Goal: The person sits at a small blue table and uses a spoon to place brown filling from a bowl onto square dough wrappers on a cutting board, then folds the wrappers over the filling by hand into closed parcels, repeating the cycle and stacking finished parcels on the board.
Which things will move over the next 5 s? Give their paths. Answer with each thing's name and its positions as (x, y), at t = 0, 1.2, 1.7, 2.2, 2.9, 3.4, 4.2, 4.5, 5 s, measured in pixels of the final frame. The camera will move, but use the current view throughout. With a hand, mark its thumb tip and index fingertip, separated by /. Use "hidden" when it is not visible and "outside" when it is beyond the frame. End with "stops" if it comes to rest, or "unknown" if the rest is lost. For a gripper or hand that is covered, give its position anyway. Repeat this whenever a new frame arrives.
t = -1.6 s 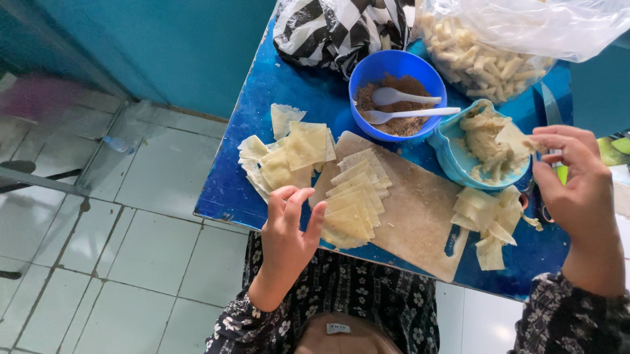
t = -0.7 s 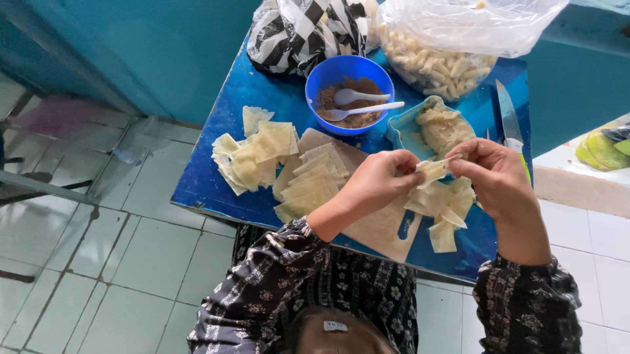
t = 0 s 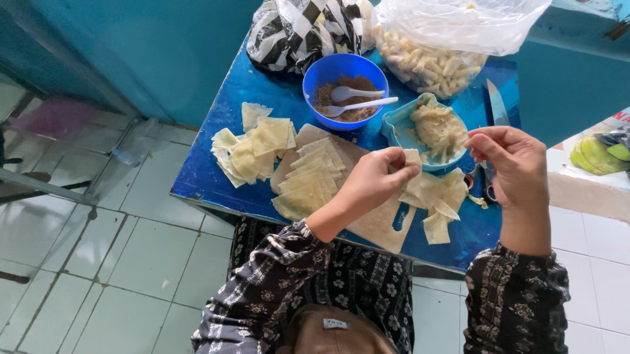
left hand: (418, 170)/(406, 172) (361, 240)/(357, 239) (334, 229)/(330, 227) (313, 208)/(309, 198) (316, 214)/(314, 199) (316, 214)/(313, 199) (319, 192)/(316, 189) (321, 190)/(316, 183) (320, 185)/(316, 184)
right hand: (479, 137)/(472, 134) (475, 157)/(468, 152) (471, 159)/(464, 162) (407, 198)/(373, 181) (372, 204)/(343, 186) (383, 194)/(347, 178) (378, 185)/(350, 168) (375, 195)/(333, 180) (385, 176)/(354, 155)

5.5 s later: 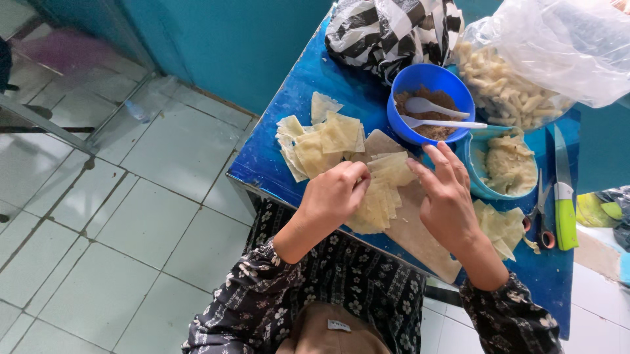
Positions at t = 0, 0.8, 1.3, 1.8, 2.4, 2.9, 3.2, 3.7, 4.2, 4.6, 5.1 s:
left hand: (368, 179)/(366, 177) (380, 161)/(381, 148) (378, 159)/(368, 146) (378, 154)/(374, 152) (346, 203)/(345, 194) (346, 205)/(346, 195) (352, 209)/(355, 203) (348, 211)/(351, 205) (345, 198)/(340, 193) (352, 190)/(343, 189) (347, 194)/(339, 192)
right hand: (433, 190)/(410, 162) (440, 185)/(427, 162) (407, 179)/(387, 148) (451, 204)/(439, 174) (433, 255)/(421, 224) (396, 233)/(376, 209) (393, 234)/(372, 209) (499, 219)/(509, 178) (400, 240)/(397, 228) (381, 235)/(377, 223) (378, 241)/(366, 221)

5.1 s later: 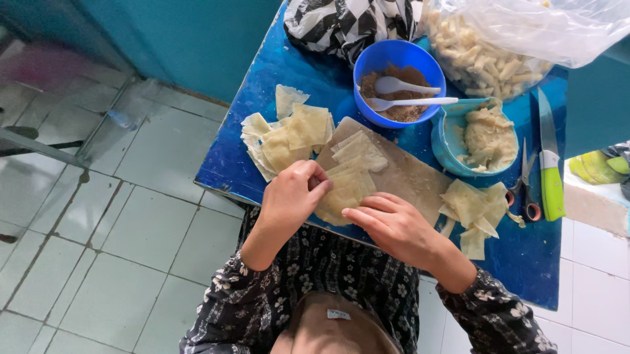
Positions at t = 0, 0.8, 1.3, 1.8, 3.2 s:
square yellow dough wrapper: (340, 204) (394, 224) (396, 227) (405, 231) (407, 227)
white plastic fork: (408, 102) (408, 102) (408, 102) (403, 101) (421, 97)
left hand: (329, 183)/(321, 181) (323, 186)/(322, 180) (378, 227)/(371, 224) (390, 236)/(391, 226) (390, 232)/(396, 218)
right hand: (364, 228)/(348, 209) (424, 242)/(428, 216) (442, 129)/(444, 101) (436, 96)/(449, 90) (450, 86)/(434, 95)

